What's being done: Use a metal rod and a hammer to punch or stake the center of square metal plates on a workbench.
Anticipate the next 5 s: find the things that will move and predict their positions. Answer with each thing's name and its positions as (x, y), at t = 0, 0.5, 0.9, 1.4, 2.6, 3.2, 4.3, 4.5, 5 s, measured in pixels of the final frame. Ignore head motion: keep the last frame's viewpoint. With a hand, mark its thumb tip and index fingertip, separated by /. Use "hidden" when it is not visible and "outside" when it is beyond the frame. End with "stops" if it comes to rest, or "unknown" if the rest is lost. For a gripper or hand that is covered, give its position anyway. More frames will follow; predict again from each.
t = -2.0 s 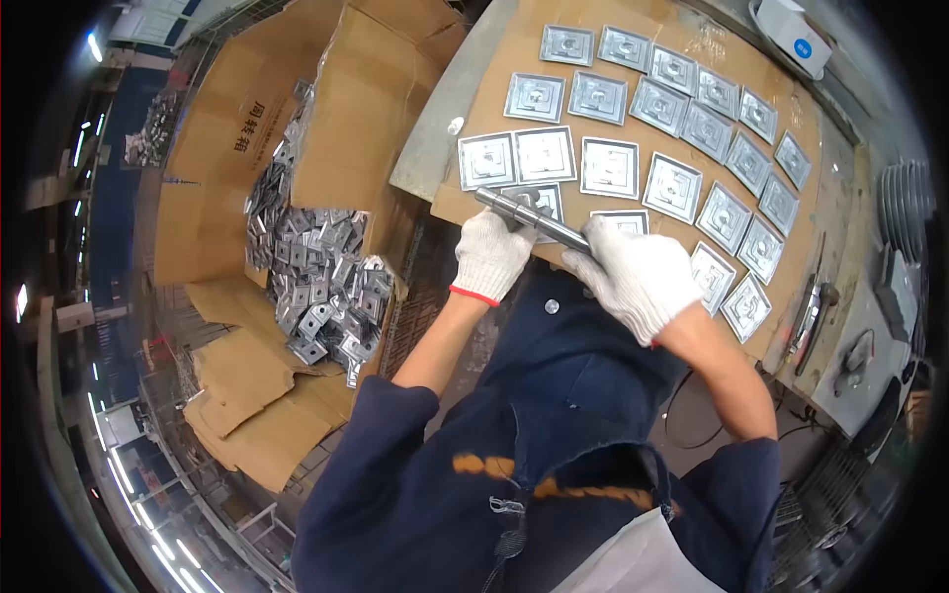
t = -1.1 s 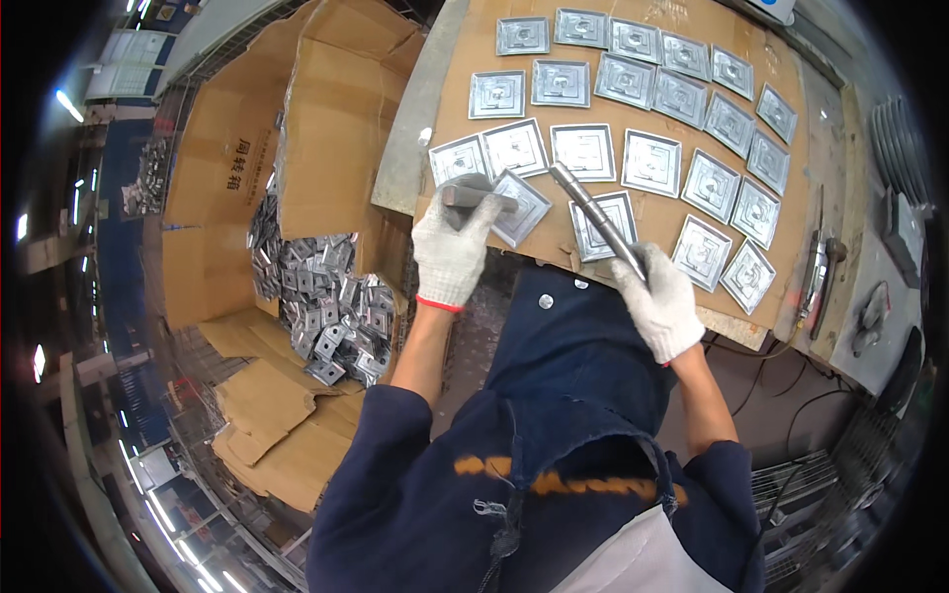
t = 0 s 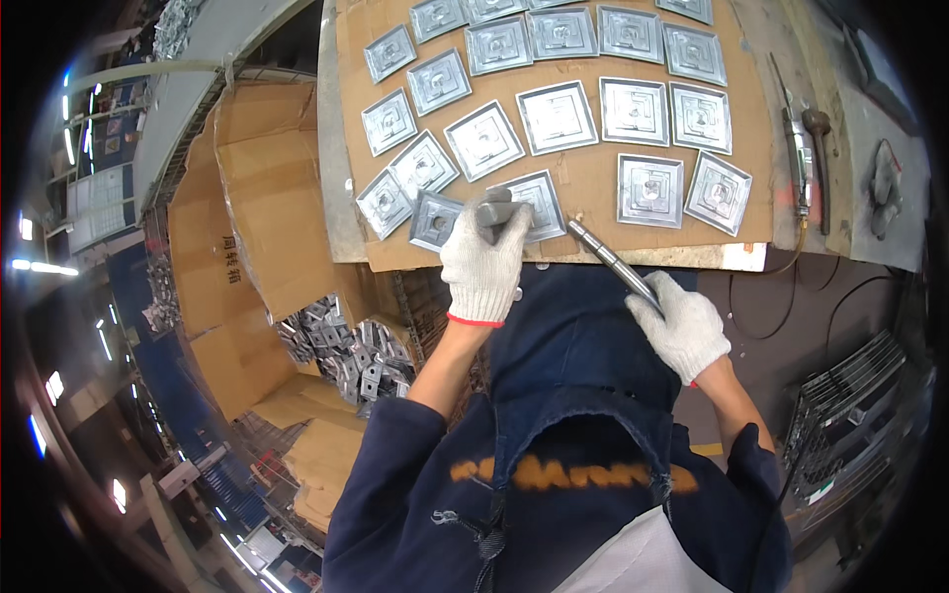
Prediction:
long steel rod: (620, 268) (619, 265) (617, 231) (543, 213) (676, 210) (714, 233) (731, 210) (706, 234) (650, 191)
short metal punch: (494, 215) (499, 217) (506, 213) (516, 211) (510, 183) (646, 184) (642, 181) (629, 185) (583, 187)
square metal plate: (531, 208) (531, 208) (531, 208) (531, 208) (553, 212) (531, 205) stops
square metal plate: (649, 191) (649, 191) (649, 191) (649, 191) (649, 191) (649, 191) (649, 191) (646, 197) (620, 205)
left hand: (529, 212)/(509, 197) (527, 219)/(512, 199) (530, 212)/(515, 193) (541, 216)/(520, 205) (563, 193)/(545, 172) (663, 198)/(650, 170) (663, 198)/(645, 171) (652, 203)/(634, 175) (605, 199)/(603, 172)
right hand: (632, 300)/(648, 288) (632, 297)/(648, 285) (634, 278)/(654, 261) (579, 250)/(611, 227) (681, 255)/(691, 252) (713, 271)/(718, 277) (722, 270)/(739, 260) (696, 285)/(712, 282) (657, 230)/(674, 229)

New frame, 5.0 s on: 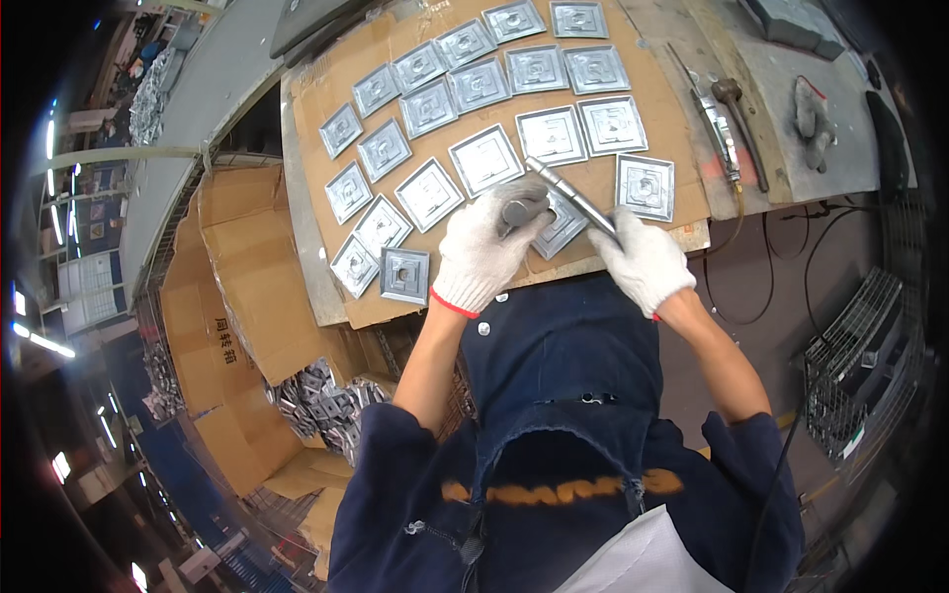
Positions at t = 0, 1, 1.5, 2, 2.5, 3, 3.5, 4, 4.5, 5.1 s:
long steel rod: (581, 203) (713, 224) (708, 219) (699, 213) (700, 211) (734, 138) (675, 178) (717, 230) (682, 222) (636, 205)
short metal punch: (516, 213) (653, 175) (651, 171) (659, 175) (648, 174) (651, 176) (645, 178) (649, 173) (636, 167) (321, 240)
square metal plate: (555, 222) (540, 202) stops
square metal plate: (645, 188) (645, 188) (645, 188) (645, 188) (645, 188) (645, 188) (645, 188) (663, 194) (642, 206) (621, 196)
left hand: (537, 220)/(530, 196) (664, 190)/(647, 163) (666, 191)/(653, 166) (670, 197)/(656, 167) (666, 201)/(653, 167) (665, 198)/(659, 169) (655, 194)/(651, 178) (664, 197)/(658, 167) (657, 192)/(655, 164) (342, 231)/(327, 220)
right hand: (593, 236)/(614, 231) (708, 255)/(707, 267) (706, 250)/(704, 263) (703, 250)/(706, 257) (704, 250)/(708, 254) (744, 213)/(754, 199) (700, 235)/(718, 223) (710, 270)/(723, 269) (686, 264)/(700, 264) (647, 249)/(659, 246)

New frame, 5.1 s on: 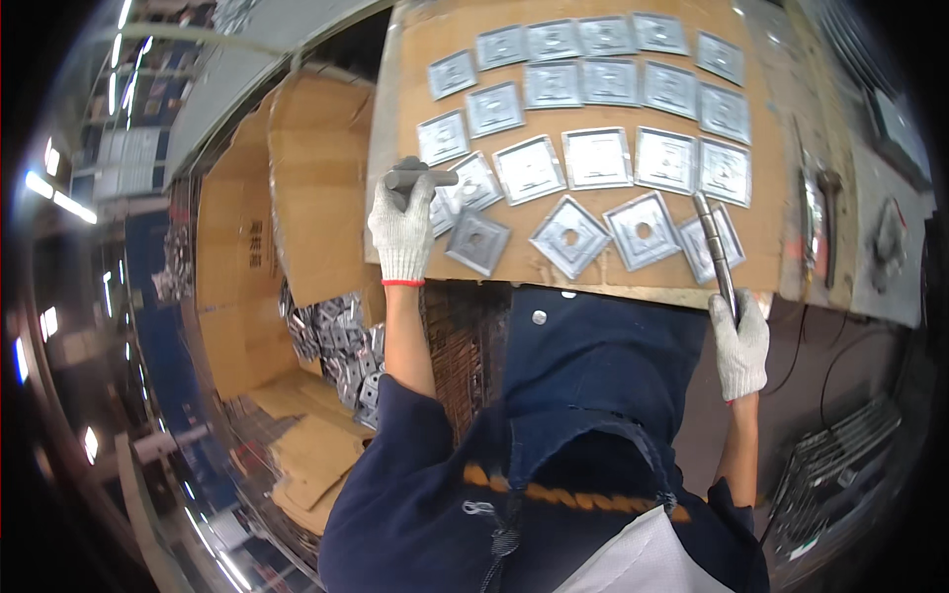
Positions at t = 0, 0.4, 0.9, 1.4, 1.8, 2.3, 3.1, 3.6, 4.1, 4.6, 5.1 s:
long steel rod: (718, 255) (569, 197) (404, 171) (403, 188) (453, 208) (447, 169) (567, 183) (489, 161) (466, 155) (518, 179) (506, 187)
short metal punch: (405, 179) (395, 210) (407, 208) (408, 207) (377, 207) (358, 209) (447, 172) (451, 177) (460, 171) (439, 171) (419, 181)
square metal plate: (439, 212) (439, 212) (439, 212) (439, 212) (411, 213) (415, 221) stops
square metal plate: (473, 182) (473, 182) (473, 182) (473, 182) (473, 182) (473, 182) (473, 182) (473, 182) (473, 182) (462, 190) (440, 198)
left hand: (431, 177)/(417, 161) (414, 211)/(406, 202) (426, 210)/(413, 206) (428, 205)/(413, 204) (396, 210)/(388, 205) (385, 202)/(380, 198) (474, 175)/(459, 173) (474, 177)/(460, 177) (479, 171)/(464, 173) (460, 185)/(446, 167) (447, 190)/(434, 175)
right hand: (714, 300)/(724, 301) (588, 237)/(610, 233) (430, 214)/(460, 191) (435, 220)/(462, 198) (471, 238)/(499, 224) (460, 193)/(492, 190) (584, 216)/(605, 215) (513, 197)/(541, 187) (491, 187)/(524, 175) (531, 213)/(556, 205) (522, 222)/(552, 218)

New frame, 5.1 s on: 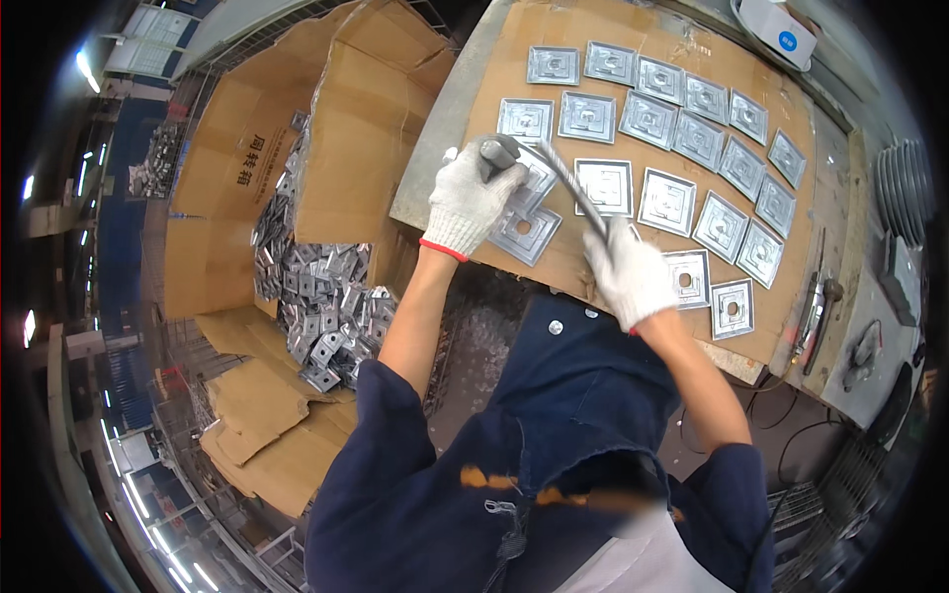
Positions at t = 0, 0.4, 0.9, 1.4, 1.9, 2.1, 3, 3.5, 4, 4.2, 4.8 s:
long steel rod: (578, 194) (582, 236) (601, 190) (685, 238) (667, 172) (651, 126) (662, 199) (682, 229) (694, 167) (696, 123) (623, 158)
short metal punch: (494, 154) (497, 158) (488, 157) (589, 160) (584, 165) (597, 167) (566, 125) (585, 147) (581, 148) (583, 153) (589, 153)
square metal plate: (528, 181) (542, 186) (549, 205) (557, 201) stops
left hand: (520, 174)/(511, 154) (520, 172)/(509, 155) (530, 174)/(518, 152) (617, 177)/(598, 158) (608, 184)/(593, 169) (611, 185)/(596, 169) (594, 145)/(583, 134) (604, 165)/(589, 152) (601, 163)/(588, 155) (606, 168)/(591, 158) (611, 171)/(588, 162)
right hand: (587, 233)/(608, 239) (590, 271)/(610, 271) (611, 233)/(624, 233) (684, 277)/(689, 275) (674, 230)/(679, 228) (652, 210)/(667, 199) (666, 244)/(675, 245) (685, 265)/(689, 262) (696, 217)/(704, 221) (700, 180)/(712, 176) (644, 198)/(667, 198)

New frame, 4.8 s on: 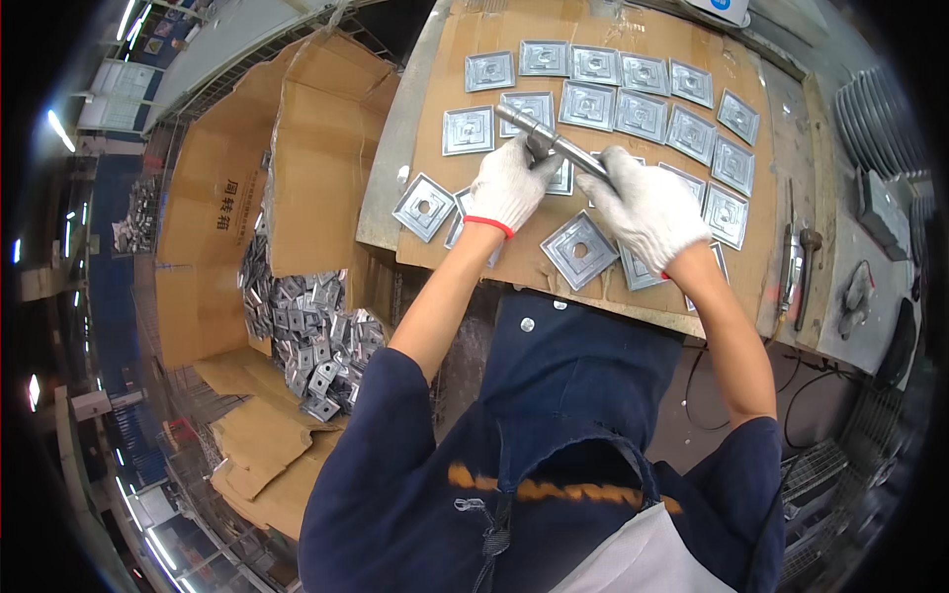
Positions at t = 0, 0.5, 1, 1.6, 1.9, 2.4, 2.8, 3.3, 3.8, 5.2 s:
long steel rod: (564, 147) (607, 190) (604, 171) (722, 251) (697, 249) (695, 205) (646, 165) (677, 217) (646, 171) (786, 162)
short metal punch: (537, 148) (526, 140) (512, 138) (598, 142) (610, 156) (618, 165) (623, 166) (613, 149) (581, 135) (675, 177)
square metal plate: (620, 182) (620, 182) (620, 182) (620, 182) (620, 182) (620, 182) (620, 182) (639, 183) (599, 192) (599, 192)
left hand: (560, 162)/(538, 158) (547, 156)/(536, 148) (542, 152)/(528, 137) (623, 158)/(608, 151) (630, 173)/(610, 162) (632, 183)/(612, 169) (641, 181)/(618, 167) (635, 175)/(622, 157) (602, 161)/(594, 142) (686, 198)/(676, 179)
right hand: (589, 182)/(615, 178) (611, 226)/(629, 226) (615, 210)/(630, 221) (714, 291)/(708, 297) (698, 288)/(699, 287) (699, 251)/(705, 255) (662, 204)/(685, 206) (681, 246)/(694, 248) (656, 202)/(669, 213) (766, 232)/(769, 227)

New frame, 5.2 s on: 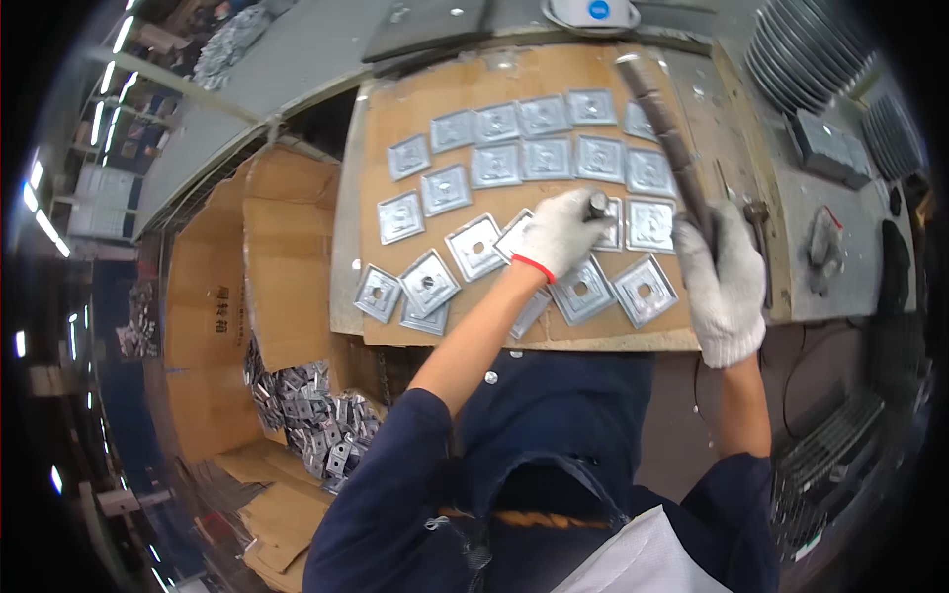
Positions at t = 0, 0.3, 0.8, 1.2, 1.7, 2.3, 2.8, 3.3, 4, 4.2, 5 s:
long steel rod: (678, 156) (629, 219) (660, 262) (652, 255) (630, 203) (674, 296) (704, 281) (705, 281) (735, 166) (696, 210) (729, 265)
short metal punch: (596, 206) (606, 210) (620, 200) (588, 193) (585, 204) (554, 172) (653, 194) (659, 209) (669, 207) (668, 211) (662, 204)
square metal plate: (605, 225) (605, 225) (613, 243) (599, 230) (592, 231) (587, 216) (577, 211) stops
left hand: (611, 223)/(599, 207) (622, 229)/(608, 214) (624, 225)/(608, 207) (601, 215)/(586, 200) (593, 225)/(587, 203) (584, 193)/(572, 176) (674, 221)/(652, 203) stops
right hand: (672, 234)/(681, 227) (647, 260)/(664, 255) (668, 292)/(678, 292) (655, 286)/(665, 288) (631, 242)/(649, 240) (674, 331)/(685, 328) (699, 309)/(708, 318) (698, 309)/(709, 318) (726, 226)/(741, 226) (705, 248)/(722, 253) (725, 300)/(730, 304)

